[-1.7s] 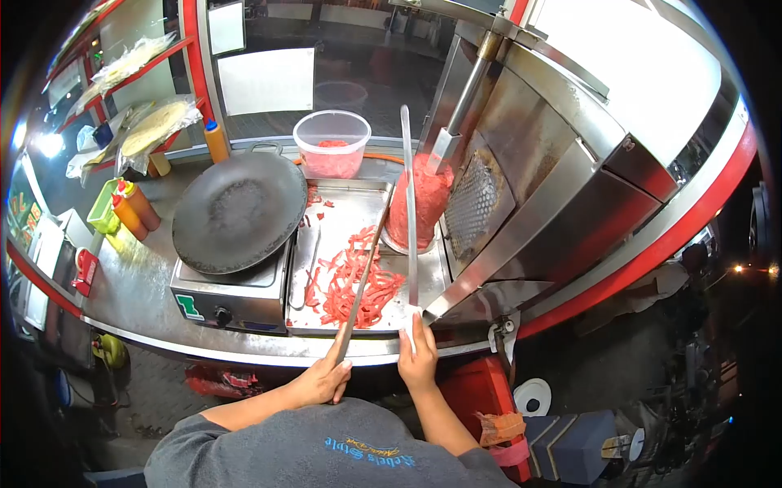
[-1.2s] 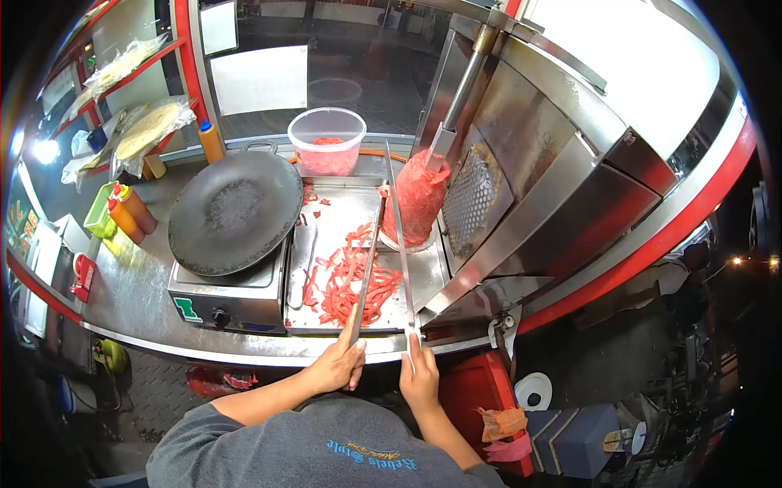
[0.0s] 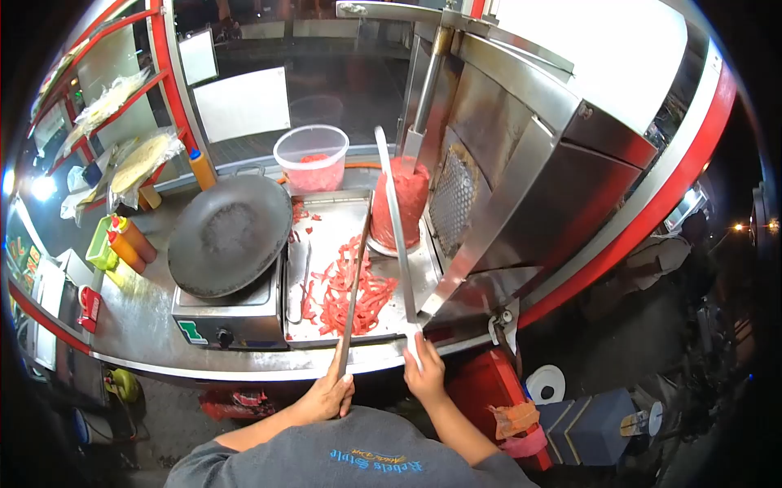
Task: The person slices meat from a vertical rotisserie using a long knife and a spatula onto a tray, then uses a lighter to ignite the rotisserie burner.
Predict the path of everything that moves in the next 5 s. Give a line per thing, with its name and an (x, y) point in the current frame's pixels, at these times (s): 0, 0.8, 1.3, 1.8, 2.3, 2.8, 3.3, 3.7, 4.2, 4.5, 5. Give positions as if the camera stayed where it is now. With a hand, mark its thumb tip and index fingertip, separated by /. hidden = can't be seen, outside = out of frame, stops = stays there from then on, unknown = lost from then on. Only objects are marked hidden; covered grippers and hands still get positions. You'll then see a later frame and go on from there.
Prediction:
long knife with white handle: (400, 244) (399, 289) (380, 293) (407, 265) (403, 238) (403, 229) (396, 229) (394, 243) (387, 254) (392, 291) (392, 251)
left hand: (350, 377)/(338, 342) (364, 334)/(356, 306) (335, 352)/(341, 330) (346, 376)/(336, 341) (342, 381)/(333, 346) (345, 381)/(334, 346) (353, 375)/(340, 338) (361, 368)/(345, 332) (369, 345)/(355, 313) (352, 318)/(376, 325) (337, 370)/(335, 340)
right hand: (405, 354)/(415, 332) (412, 393)/(418, 371) (398, 381)/(403, 357) (406, 365)/(415, 344) (403, 348)/(413, 326) (401, 339)/(411, 315) (397, 333)/(409, 307) (401, 343)/(410, 319) (405, 347)/(410, 323) (409, 385)/(413, 361) (400, 363)/(409, 337)

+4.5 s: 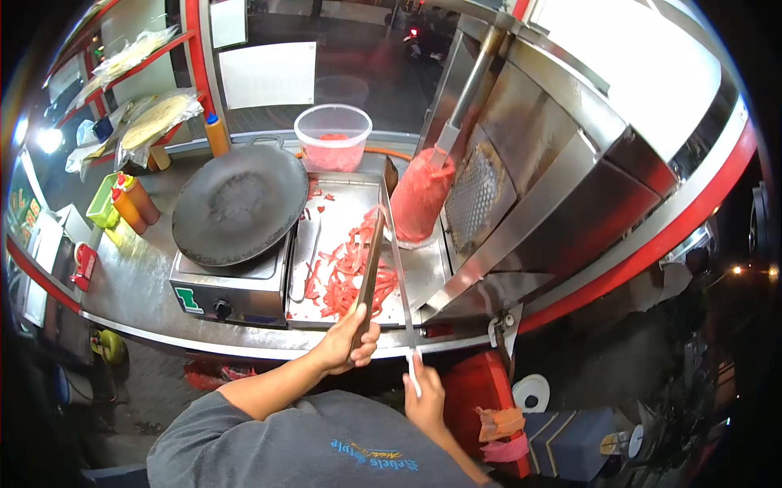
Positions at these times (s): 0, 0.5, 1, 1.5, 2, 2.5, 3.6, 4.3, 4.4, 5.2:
long knife with white handle: (401, 281) (407, 240) (410, 229) (402, 234) (397, 261) (376, 277) (333, 252) (421, 223) (418, 244) (415, 256)
long metal spatula: (373, 259) (361, 264) (364, 273) (371, 268) (373, 259) (327, 280) (306, 276) (359, 265) (359, 267) (370, 258)
left hand: (360, 304)/(382, 313) (338, 355)/(338, 324) (350, 361)/(340, 323) (366, 344)/(353, 307) (350, 299)/(354, 337) (274, 345)/(301, 341) (261, 345)/(279, 312) (337, 355)/(331, 312) (340, 355)/(333, 312) (363, 338)/(347, 298)
right hand: (406, 377)/(414, 353) (400, 354)/(413, 329) (403, 332)/(418, 311) (404, 332)/(413, 310) (395, 350)/(407, 318) (378, 381)/(393, 357) (322, 361)/(339, 335) (399, 337)/(416, 312) (396, 355)/(415, 329) (406, 356)/(419, 335)

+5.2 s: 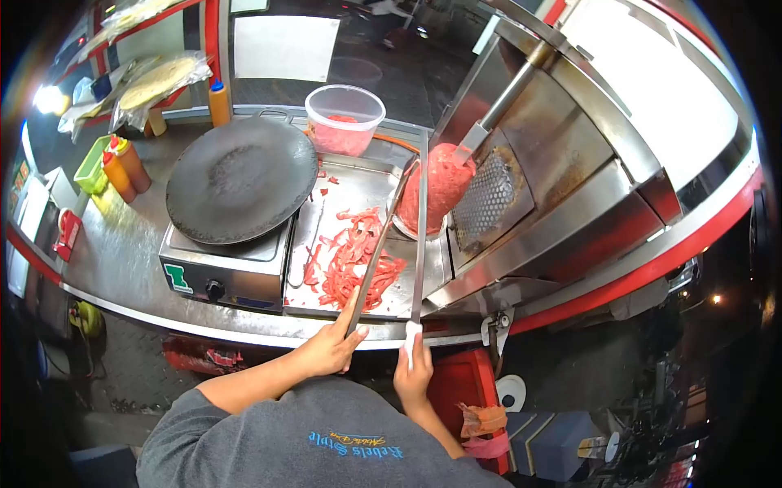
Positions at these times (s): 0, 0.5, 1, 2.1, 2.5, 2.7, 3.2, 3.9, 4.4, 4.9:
long knife with white handle: (420, 250) (414, 279) (392, 272) (421, 221) (413, 230) (411, 279) (387, 269) (429, 224) (417, 260) (411, 282)
left hand: (366, 331)/(351, 288) (372, 301)/(368, 271) (341, 305)/(357, 295) (358, 338)/(347, 297) (368, 322)/(358, 285) (366, 304)/(364, 276) (336, 313)/(349, 300) (351, 342)/(341, 301) (361, 327)/(350, 288) (362, 294)/(367, 277)
right hand: (403, 350)/(419, 330) (401, 377)/(415, 356) (386, 372)/(400, 343) (403, 325)/(419, 303) (402, 333)/(417, 310) (400, 374)/(415, 354) (385, 368)/(400, 341) (404, 330)/(423, 310) (401, 357)/(418, 338) (400, 376)/(415, 354)

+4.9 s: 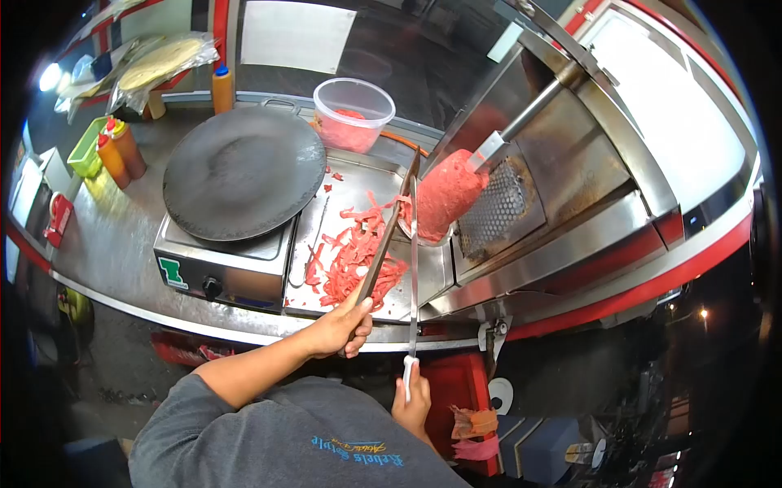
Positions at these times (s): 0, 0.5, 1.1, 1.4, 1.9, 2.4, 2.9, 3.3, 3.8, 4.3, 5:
long knife with white handle: (414, 287) (394, 273) (437, 223) (425, 265) (412, 261) (428, 223) (437, 215) (425, 234) (412, 240) (442, 218) (420, 257)
long metal spatula: (385, 244) (372, 254) (375, 266) (382, 256) (383, 254) (370, 256) (375, 262) (381, 257) (384, 252) (369, 262) (382, 253)
left hand: (369, 299)/(372, 280) (343, 318)/(353, 302) (350, 356)/(342, 315) (365, 347)/(351, 303) (374, 317)/(371, 286) (336, 347)/(336, 314) (348, 351)/(341, 310) (363, 339)/(351, 297) (374, 310)/(368, 279) (334, 355)/(332, 316) (358, 340)/(348, 295)
right hand: (400, 379)/(416, 359) (384, 376)/(399, 349) (408, 327)/(426, 306) (401, 361)/(419, 345) (401, 355)/(417, 331) (400, 333)/(421, 310) (409, 320)/(431, 299) (405, 334)/(422, 314) (403, 333)/(422, 305) (408, 327)/(432, 306) (401, 356)/(420, 339)

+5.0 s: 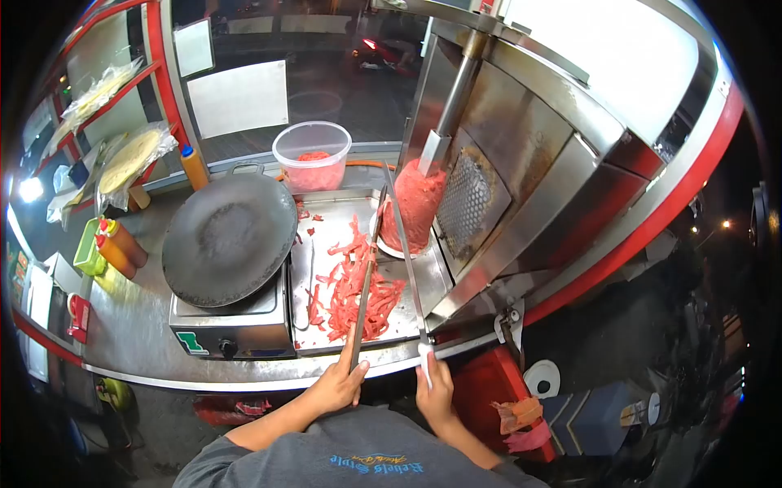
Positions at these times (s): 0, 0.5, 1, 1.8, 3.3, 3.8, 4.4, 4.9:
long knife with white handle: (409, 271) (402, 276) (400, 238) (415, 284) (419, 235) (403, 247) (394, 273) (423, 255)
long metal spatula: (368, 278) (367, 270) (356, 282) (367, 284) (363, 294) (368, 284) (367, 283) (361, 294)
left hand: (367, 364)/(348, 326) (366, 329)/(366, 306) (345, 377)/(341, 344) (367, 369)/(348, 329) (360, 385)/(345, 346) (374, 364)/(353, 325) (356, 315)/(369, 351) (355, 387)/(344, 352)
right hand: (418, 370)/(430, 349) (417, 371)/(427, 343) (407, 349)/(421, 322) (419, 381)/(430, 363) (414, 345)/(429, 321) (414, 347)/(425, 323) (405, 364)/(415, 330) (420, 363)/(435, 342)

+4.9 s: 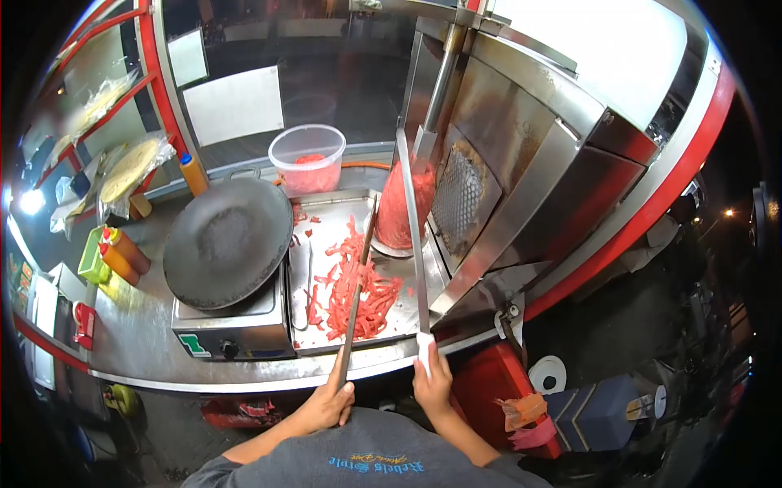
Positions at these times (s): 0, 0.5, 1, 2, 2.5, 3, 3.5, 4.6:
long knife with white handle: (418, 253) (409, 285) (408, 307) (410, 267) (423, 267) (418, 267) (407, 264) (421, 246)
long metal spatula: (357, 293) (362, 284) (363, 270) (356, 283) (360, 287) (364, 282) (364, 284) (356, 290)
left hand: (353, 385)/(342, 350) (362, 371)/(346, 336) (366, 348)/(355, 318) (350, 373)/(338, 337) (357, 376)/(339, 338) (370, 366)/(348, 326) (377, 350)/(353, 314) (350, 379)/(337, 343)
right hand: (419, 361)/(433, 339) (417, 381)/(430, 360) (420, 393)/(429, 372) (418, 371)/(429, 351) (419, 370)/(432, 350) (419, 370)/(433, 348) (416, 360)/(427, 337) (421, 358)/(435, 336)

